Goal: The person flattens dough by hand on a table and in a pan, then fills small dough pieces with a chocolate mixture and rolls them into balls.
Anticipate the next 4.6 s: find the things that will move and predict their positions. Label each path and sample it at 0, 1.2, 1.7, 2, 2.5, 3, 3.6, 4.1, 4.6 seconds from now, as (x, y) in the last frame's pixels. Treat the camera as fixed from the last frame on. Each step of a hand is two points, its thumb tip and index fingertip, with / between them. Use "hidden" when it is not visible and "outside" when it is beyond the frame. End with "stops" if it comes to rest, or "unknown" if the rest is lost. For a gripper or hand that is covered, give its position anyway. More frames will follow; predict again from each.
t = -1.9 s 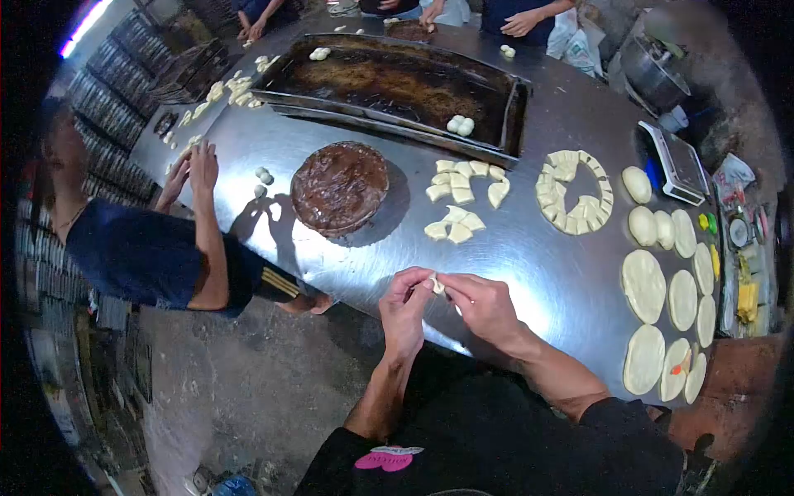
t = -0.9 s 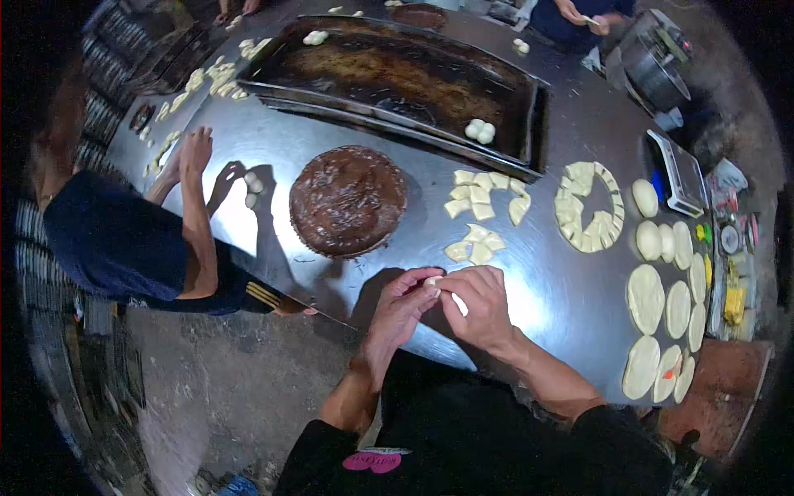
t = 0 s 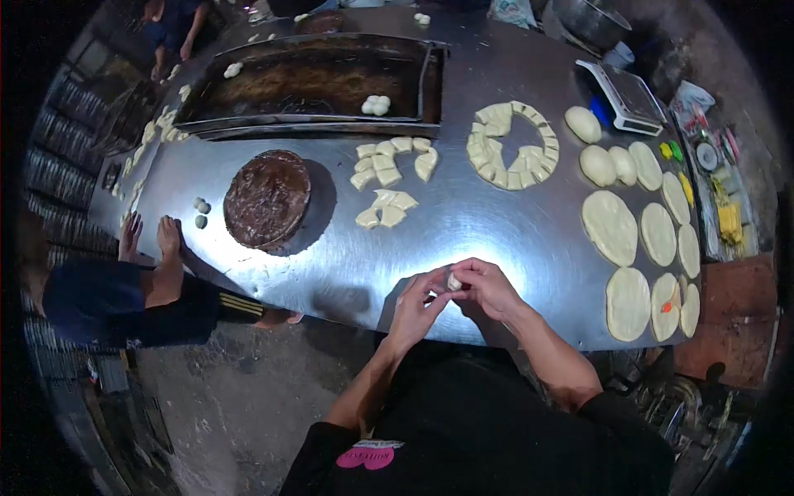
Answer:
small dough piece: (454, 281) (489, 263) (455, 246) (466, 244) (454, 239) (458, 229) stops
small dough piece: (367, 218) (353, 249) (374, 275) (376, 283) (386, 268) (403, 263) (274, 206) (295, 229) (348, 262)
left hand: (448, 293)/(444, 272) (360, 250)/(359, 235) (372, 279)/(363, 274) (370, 275)/(369, 273) (375, 264)/(379, 259) (387, 264)/(398, 252) (290, 305)/(285, 292) (286, 263)/(294, 254) (342, 269)/(342, 259)
right hand: (457, 271)/(452, 271) (473, 257)/(475, 258) (443, 248)/(442, 246) (459, 242)/(465, 224) (442, 244)/(444, 221) (405, 263)/(398, 248) (288, 206)/(266, 206) (299, 222)/(285, 215) (359, 271)/(349, 248)

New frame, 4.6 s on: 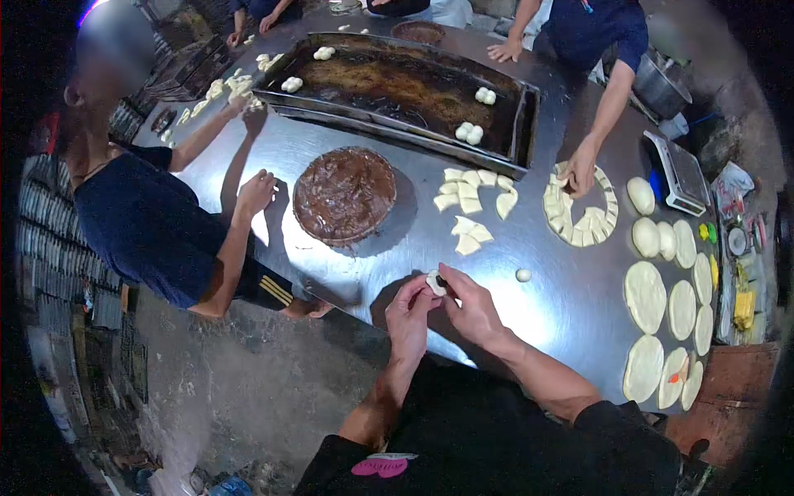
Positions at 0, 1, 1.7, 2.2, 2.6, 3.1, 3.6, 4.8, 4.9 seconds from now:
small dough piece: (437, 283) (395, 279) (533, 325) (564, 320) (557, 297) (522, 269) stops
small dough piece: (466, 246) (466, 246) (468, 245) (450, 282) (422, 285) (404, 285) (497, 305) (364, 240) (379, 253)
left hand: (428, 288)/(427, 277) (388, 272)/(392, 240) (464, 250)/(453, 248) (452, 272)/(442, 268) (427, 288)/(424, 276) (404, 280)/(404, 274) (492, 298)/(494, 293) (357, 261)/(366, 252) (368, 263)/(374, 256)
right hand: (446, 293)/(442, 269) (396, 277)/(394, 269) (530, 325)/(528, 321) (561, 311)/(563, 311) (558, 291)/(559, 289) (522, 259)/(534, 243) (506, 303)/(503, 292) (369, 237)/(355, 229) (384, 251)/(370, 240)

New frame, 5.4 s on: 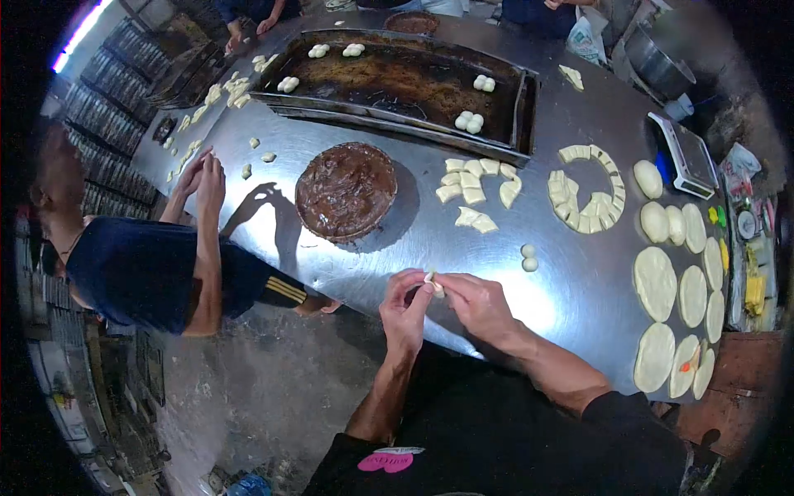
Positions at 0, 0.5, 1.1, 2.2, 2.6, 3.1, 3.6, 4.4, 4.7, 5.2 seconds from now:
small dough piece: (434, 283) (380, 264) (433, 265) (504, 291) (509, 302) (497, 296) (467, 269) (541, 304) (554, 284) (543, 265)
small dough piece: (468, 217) (468, 217) (468, 217) (468, 217) (468, 217) (468, 217) (468, 217) (404, 244) (420, 273) (414, 286)
left hand: (427, 287)/(422, 274) (371, 271)/(375, 254) (423, 265)/(431, 251) (458, 278)/(456, 263) (484, 313)/(484, 299) (497, 297)/(495, 291) (459, 268)/(461, 263) (408, 236)/(404, 228) (425, 273)/(424, 270) (417, 286)/(411, 285)
right hand: (449, 290)/(442, 266) (383, 271)/(383, 262) (436, 272)/(436, 264) (510, 300)/(508, 297) (509, 304)/(508, 299) (509, 290)/(501, 282) (474, 267)/(471, 260) (537, 303)/(538, 302) (552, 282)/(554, 279) (541, 269)/(548, 250)

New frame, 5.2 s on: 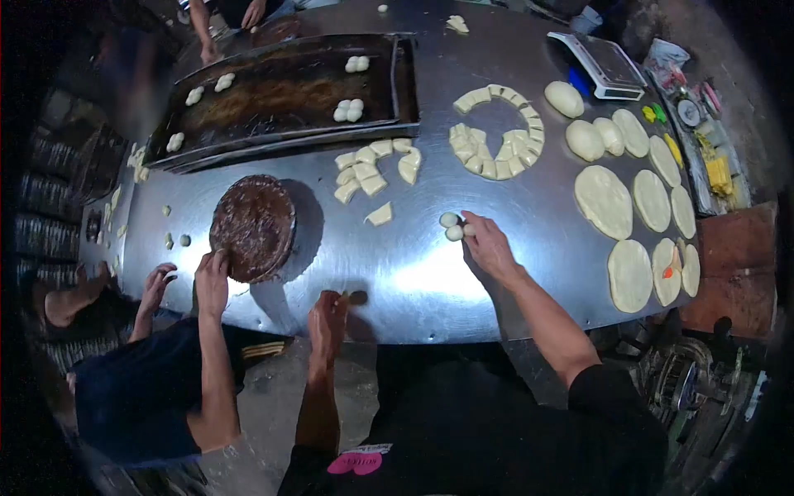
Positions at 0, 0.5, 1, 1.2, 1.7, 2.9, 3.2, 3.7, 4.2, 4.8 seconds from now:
small dough piece: (344, 298) (437, 285) (334, 254) (257, 246) (276, 265) (295, 303) (308, 289) (460, 287) (452, 301) (359, 273)
left hand: (345, 298)/(340, 298) (427, 282)/(427, 270) (351, 308)/(337, 287) (315, 326)/(308, 309) (277, 299)/(284, 287) (288, 307)/(293, 289) (304, 292)/(313, 274) (417, 310)/(415, 295) (447, 308)/(445, 291) (344, 276)/(337, 268)
right hand: (465, 235)/(466, 213) (449, 285)/(444, 275) (328, 262)/(326, 234) (268, 245)/(240, 240) (273, 264)/(263, 265) (295, 312)/(283, 303) (310, 295)/(306, 286) (476, 306)/(471, 299) (455, 291)/(448, 290) (365, 270)/(360, 257)

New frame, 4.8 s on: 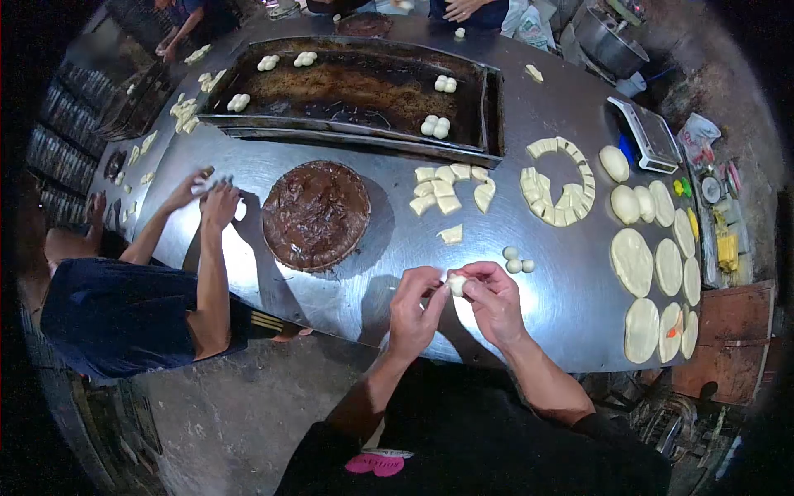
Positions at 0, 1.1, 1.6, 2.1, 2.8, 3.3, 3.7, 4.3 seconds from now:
small dough piece: (510, 253) (510, 253) (510, 253) (510, 253) (510, 253) (514, 250) (526, 280) hidden
small dough piece: (514, 265) (514, 265) (514, 265) (514, 265) (514, 265) (513, 260) (525, 289) hidden
small dough piece: (528, 265) (528, 265) (528, 265) (528, 265) (528, 265) (522, 261) (533, 290) hidden
small dough piece: (457, 285) (495, 305) (483, 290) (508, 332) (525, 332) (515, 253) (526, 282) hidden
left hand: (444, 285)/(440, 277) (504, 316)/(500, 311) (465, 298)/(464, 288) (441, 334)/(437, 327) (491, 267)/(487, 256) (517, 264)/(520, 225) (530, 294)/(534, 252) (383, 374)/(374, 367)
right hand: (468, 283)/(465, 270) (517, 324)/(523, 299) (495, 294)/(498, 273) (513, 333)/(508, 330) (526, 333)/(523, 326) (529, 261)/(528, 229) (542, 289)/(549, 254) (516, 301)/(517, 291)

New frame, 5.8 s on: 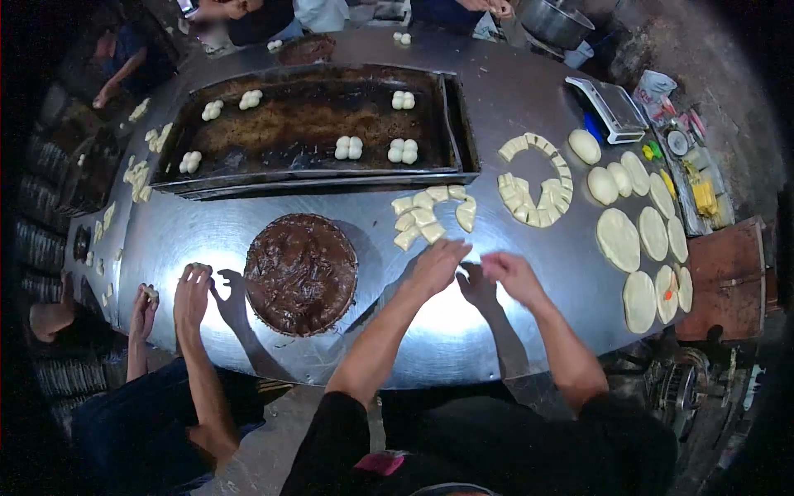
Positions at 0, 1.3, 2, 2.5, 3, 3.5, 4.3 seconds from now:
small dough piece: (457, 247) (414, 303) (339, 288) (401, 335) (436, 378) (367, 358) (465, 338)
left hand: (452, 260)/(467, 247) (429, 347)/(412, 327) (337, 373)/(334, 362) (381, 355)/(379, 346) (433, 387)/(429, 374) (351, 362)/(352, 350) (470, 347)/(471, 327)
right hand: (486, 267)/(483, 261) (413, 316)/(408, 290) (350, 298)/(327, 304) (415, 334)/(394, 323) (451, 389)/(444, 384) (373, 369)/(362, 362) (491, 350)/(495, 347)

